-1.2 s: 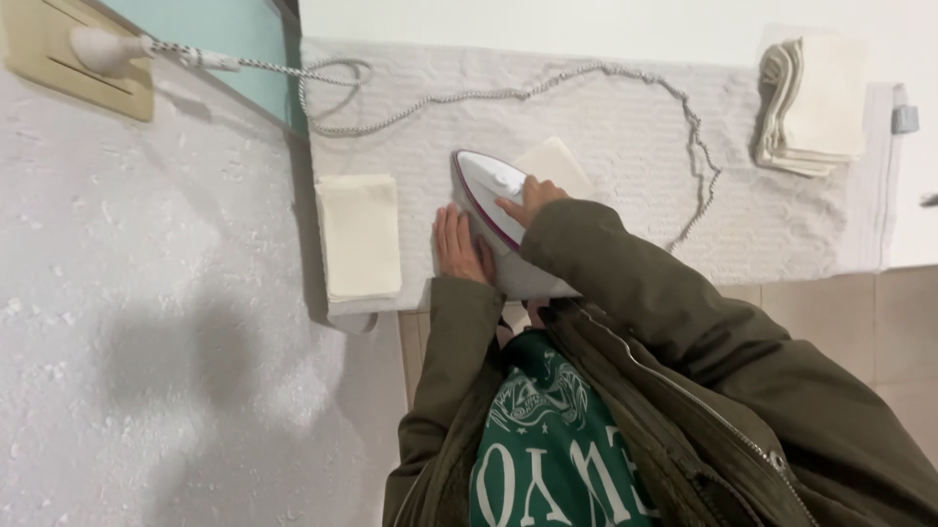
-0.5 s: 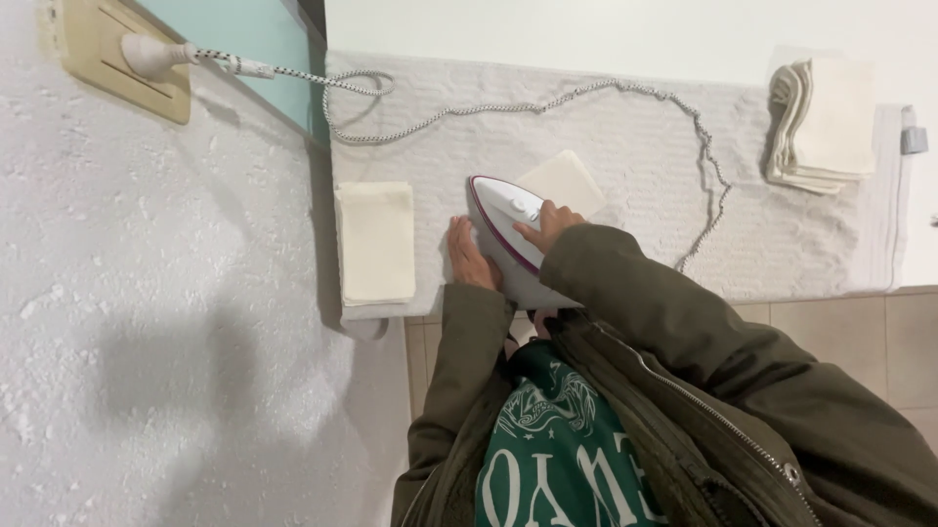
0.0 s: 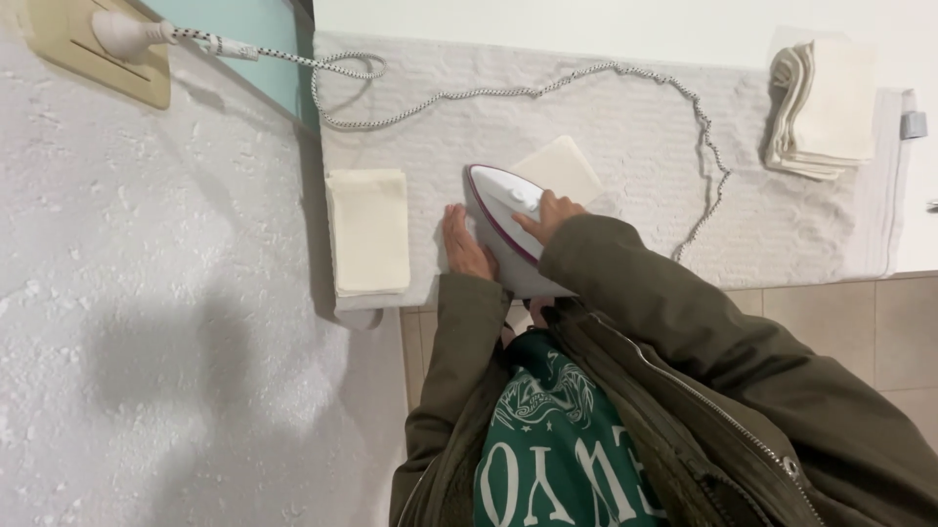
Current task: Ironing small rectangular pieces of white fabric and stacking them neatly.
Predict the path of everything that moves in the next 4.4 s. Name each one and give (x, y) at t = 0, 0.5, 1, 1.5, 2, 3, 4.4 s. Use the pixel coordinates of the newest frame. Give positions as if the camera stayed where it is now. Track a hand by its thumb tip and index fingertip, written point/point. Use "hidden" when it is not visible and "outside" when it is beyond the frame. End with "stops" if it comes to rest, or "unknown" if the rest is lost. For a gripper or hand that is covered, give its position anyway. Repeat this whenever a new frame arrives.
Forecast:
white and magenta iron: (517, 211) (523, 202) (536, 197) (552, 182) (567, 172) (683, 195) (683, 195)
small white fabric rectangle: (551, 176) (551, 176) (551, 176) (551, 176) (551, 176) (521, 224) (343, 288)
left hand: (468, 238)/(459, 207) (473, 239)/(471, 207) (474, 242)/(482, 208) (472, 239)/(479, 209) (471, 242)/(478, 209) (479, 216)/(467, 211) (390, 276)/(384, 260)
right hand: (509, 216)/(543, 208) (514, 205)/(549, 197) (530, 197)/(567, 192) (544, 181)/(580, 179) (558, 172)/(594, 170) (526, 192)/(513, 150) (430, 193)/(418, 166)

